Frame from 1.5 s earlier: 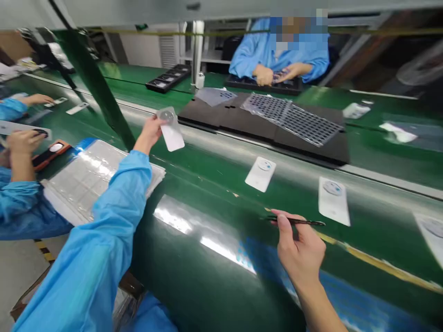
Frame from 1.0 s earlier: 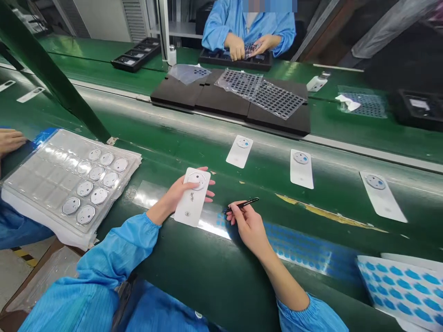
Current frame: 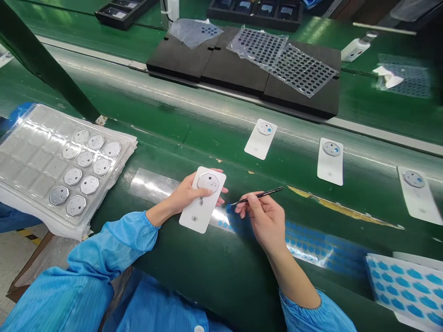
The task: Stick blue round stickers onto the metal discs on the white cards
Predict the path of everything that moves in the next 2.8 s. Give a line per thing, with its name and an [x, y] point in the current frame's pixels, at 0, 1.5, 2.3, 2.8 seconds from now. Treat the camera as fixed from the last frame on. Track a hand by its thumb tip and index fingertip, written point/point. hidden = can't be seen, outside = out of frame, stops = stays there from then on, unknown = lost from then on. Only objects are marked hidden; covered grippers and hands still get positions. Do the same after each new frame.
white card with metal disc: [202, 199] [207, 211] [211, 208] [219, 210]
black tweezers: [256, 196] [257, 186] [241, 191] [240, 198]
blue round sticker: [229, 207] [222, 199] [217, 192] hidden
left hand: [217, 193]/[221, 173] [227, 205]/[231, 190] [224, 202]/[221, 179] [225, 206]/[223, 186]
right hand: [248, 193]/[241, 199] [240, 186]/[238, 192] [221, 193]/[222, 194] [217, 198]/[223, 198]

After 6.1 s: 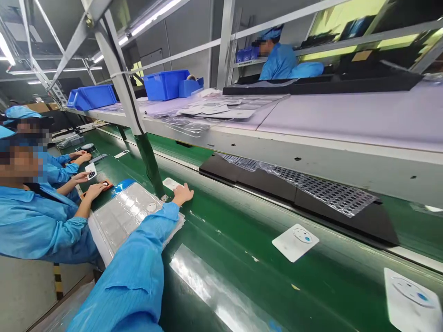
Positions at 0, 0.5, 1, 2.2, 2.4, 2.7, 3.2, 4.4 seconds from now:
white card with metal disc: [172, 185] [190, 193] [207, 204] [243, 285] [243, 286] [243, 285] [259, 314] [263, 321]
left hand: [191, 194]/[186, 189] [193, 185]/[190, 181] [219, 199]/[219, 192] [254, 285]/[263, 268] [254, 285]/[264, 268] [254, 285]/[264, 268] [268, 315]/[277, 290] [275, 324]/[283, 302]

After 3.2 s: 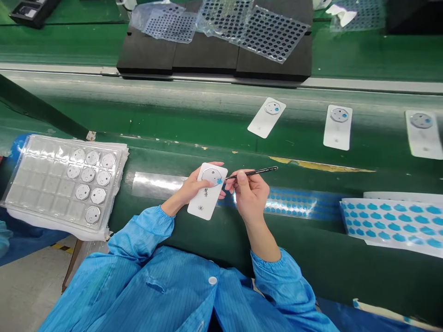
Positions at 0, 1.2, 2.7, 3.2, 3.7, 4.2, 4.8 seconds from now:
white card with metal disc: [207, 191] [210, 194] [209, 193] [209, 193] [210, 194] [209, 192] [215, 194]
black tweezers: [252, 173] [250, 175] [249, 175] [248, 175] [249, 175] [254, 178] [237, 177]
right hand: [240, 173]/[234, 176] [238, 174]/[232, 177] [234, 173]/[231, 176] [234, 174]/[230, 176] [235, 174]/[231, 176] [244, 175]/[237, 178] [219, 181]/[223, 181]

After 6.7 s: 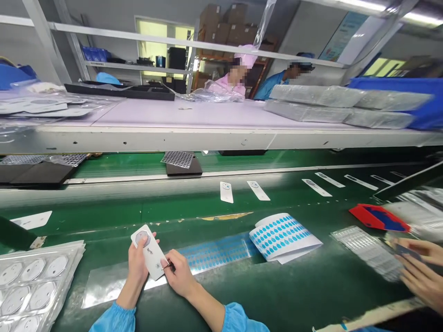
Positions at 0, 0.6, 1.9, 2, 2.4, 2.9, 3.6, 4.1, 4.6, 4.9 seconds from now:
white card with metal disc: [150, 252] [151, 232] [204, 196] stops
black tweezers: [170, 265] [174, 245] [236, 294] [235, 293] [231, 288] [229, 284] [228, 288] [228, 290] [205, 240] [206, 247]
blue round sticker: hidden [153, 220] hidden hidden hidden hidden hidden hidden [207, 201] [207, 201]
left hand: [150, 236]/[148, 233] [150, 232]/[150, 224] [231, 320]/[220, 324] [232, 324]/[221, 326] outside outside outside outside outside [99, 212]/[93, 216]
right hand: [164, 261]/[165, 269] [168, 240]/[172, 249] [236, 294]/[233, 294] [236, 293]/[233, 293] [233, 290]/[229, 289] [231, 287]/[228, 287] [232, 290]/[228, 291] [229, 287]/[229, 294] [200, 241]/[201, 241] [200, 245]/[197, 243]

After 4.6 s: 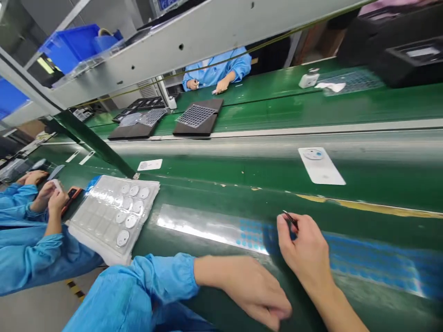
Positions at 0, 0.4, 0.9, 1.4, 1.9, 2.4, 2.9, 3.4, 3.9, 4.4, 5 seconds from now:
white card with metal disc: [150, 165] [150, 165] [165, 173] [188, 185] [212, 215] [233, 251] [235, 251] stops
black tweezers: [291, 220] [289, 228] [263, 225] [255, 228] [259, 227] [276, 228] [276, 229] [276, 228] [275, 229] [278, 229] [279, 230]
left hand: [276, 330]/[268, 321] [166, 160]/[163, 163] unknown
right hand: [279, 217]/[280, 219] [279, 223]/[273, 219] [254, 225]/[253, 228] [246, 229]/[247, 234] [251, 227]/[252, 234] [264, 225]/[265, 233] [262, 226]/[264, 234] [263, 226]/[265, 233] [263, 227]/[265, 234] stops

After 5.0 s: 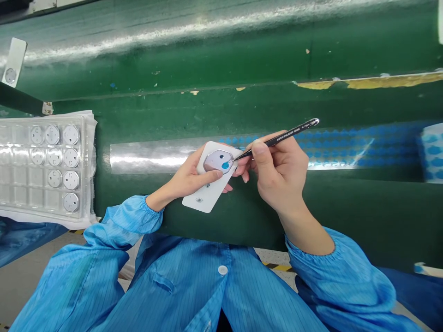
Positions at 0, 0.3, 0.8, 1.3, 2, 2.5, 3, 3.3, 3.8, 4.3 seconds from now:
white card with metal disc: [211, 176] [211, 177] [211, 178] [212, 177] [211, 177] [211, 178] [219, 174] [224, 178] [211, 179] [186, 165]
black tweezers: [275, 141] [275, 141] [277, 141] [277, 141] [276, 142] [283, 147] [250, 146] [256, 150] [243, 155] [217, 185]
blue round sticker: [226, 165] [225, 165] [226, 166] [226, 166] [225, 166] [225, 165] [226, 156] [224, 158] [220, 160] hidden
left hand: [228, 174]/[228, 151] [229, 174]/[228, 151] [228, 174]/[225, 152] [228, 174]/[227, 152] [228, 175]/[227, 151] [232, 167]/[227, 157] [226, 170]/[220, 135] [230, 177]/[225, 140] [222, 164]/[218, 156] [186, 137]/[185, 142]
right hand: [256, 145]/[251, 151] [255, 146]/[249, 152] [256, 146]/[250, 152] [257, 146]/[250, 152] [256, 147]/[250, 151] [266, 148]/[258, 152] [231, 161]/[229, 152] [228, 159]/[234, 164] [224, 166]/[225, 163] [204, 185]/[210, 189]

